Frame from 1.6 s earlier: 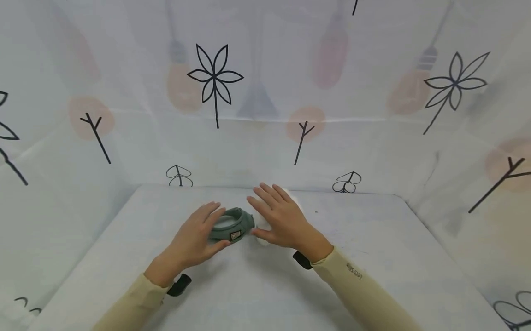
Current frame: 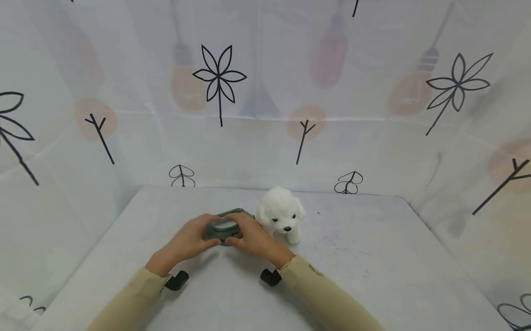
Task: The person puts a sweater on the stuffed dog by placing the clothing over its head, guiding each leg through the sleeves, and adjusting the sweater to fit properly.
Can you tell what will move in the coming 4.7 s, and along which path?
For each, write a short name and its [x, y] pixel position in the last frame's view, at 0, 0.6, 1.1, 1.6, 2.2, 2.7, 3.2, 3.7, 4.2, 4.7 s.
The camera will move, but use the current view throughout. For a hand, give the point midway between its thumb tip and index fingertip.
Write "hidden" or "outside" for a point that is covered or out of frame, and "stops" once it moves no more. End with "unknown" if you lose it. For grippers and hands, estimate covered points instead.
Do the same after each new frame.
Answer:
small green sweater: [222, 229] [222, 228] [216, 230] [213, 226] [242, 193] [276, 188] [278, 197] [280, 200] [282, 204] [278, 208]
left hand: [227, 232] [223, 230] [213, 233] [209, 221] [237, 194] [271, 186] [278, 198] [285, 206] [285, 213] [277, 211]
right hand: [232, 229] [233, 227] [230, 233] [226, 225] [260, 191] [293, 186] [294, 196] [292, 201] [292, 215] [291, 216]

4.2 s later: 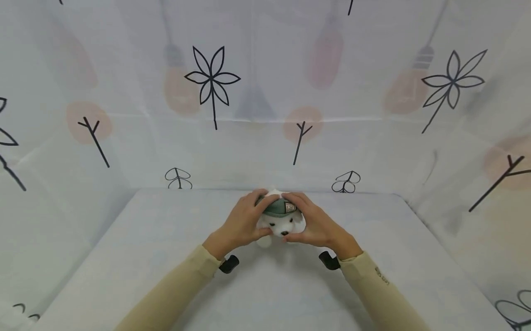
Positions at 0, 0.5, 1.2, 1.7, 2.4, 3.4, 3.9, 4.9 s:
small green sweater: [280, 208] [275, 212] [263, 203] [263, 213] [265, 216] [268, 226] [267, 223] [264, 219]
white stuffed dog: [278, 221] [273, 217] [264, 217] [262, 215] [265, 214] stops
left hand: [283, 216] [274, 215] [264, 212] [256, 215] [263, 216] [265, 211] stops
right hand: [290, 218] [288, 219] [277, 211] [279, 215] [282, 216] [283, 207] stops

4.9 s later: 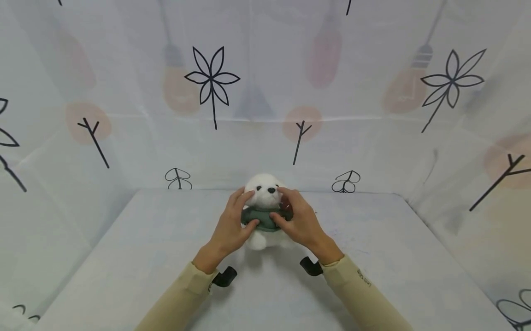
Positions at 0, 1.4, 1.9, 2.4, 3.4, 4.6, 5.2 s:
white stuffed dog: [265, 211] [265, 207] [265, 206] [267, 205] [271, 205] [276, 213] [276, 213]
left hand: [263, 207] [270, 216] [270, 217] [271, 215] [268, 216] stops
right hand: [282, 204] [277, 218] [277, 218] [275, 215] [278, 222] [274, 220] [275, 228]

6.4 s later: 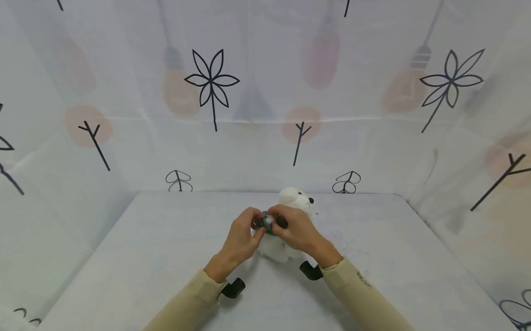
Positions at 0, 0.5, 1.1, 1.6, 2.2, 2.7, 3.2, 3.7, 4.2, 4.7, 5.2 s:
small green sweater: [269, 224] [271, 225] [272, 227] [268, 224] [264, 218] [264, 216] [267, 216] [267, 212] stops
white stuffed dog: [284, 222] [281, 223] [282, 224] [278, 224] [270, 218] [267, 216] [268, 215] [266, 213] [264, 212] stops
left hand: [271, 224] [265, 223] [272, 218] [265, 219] [254, 216] [249, 214] [267, 220] [271, 229] [263, 225] [263, 225] [268, 228]
right hand: [277, 221] [283, 211] [281, 210] [278, 215] [278, 217] [278, 218] [278, 218] [277, 217] [283, 211] [278, 212] [271, 221]

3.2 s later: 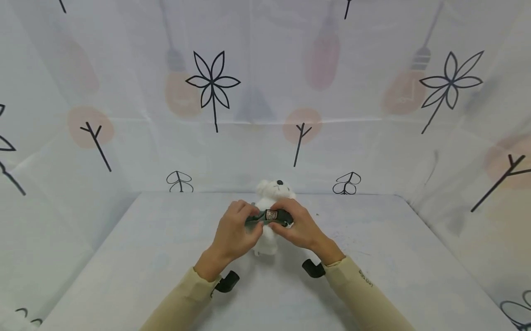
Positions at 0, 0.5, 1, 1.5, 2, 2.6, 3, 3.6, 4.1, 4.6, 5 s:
white stuffed dog: [269, 215] [266, 213] [264, 212] [262, 212] [262, 211] [263, 212] [259, 212] [259, 222] stops

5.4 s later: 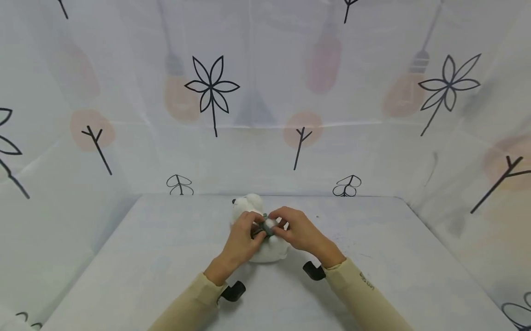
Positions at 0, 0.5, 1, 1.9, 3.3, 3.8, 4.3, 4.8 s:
white stuffed dog: [259, 228] [258, 229] [264, 227] [265, 237] [267, 220] [269, 225] [265, 221] [265, 222]
left hand: [272, 228] [272, 227] [265, 220] [269, 224] [263, 220] [263, 221] [257, 219] [261, 223]
right hand: [277, 226] [278, 220] [289, 210] [286, 221] [288, 222] [288, 216] [286, 219] [283, 219]

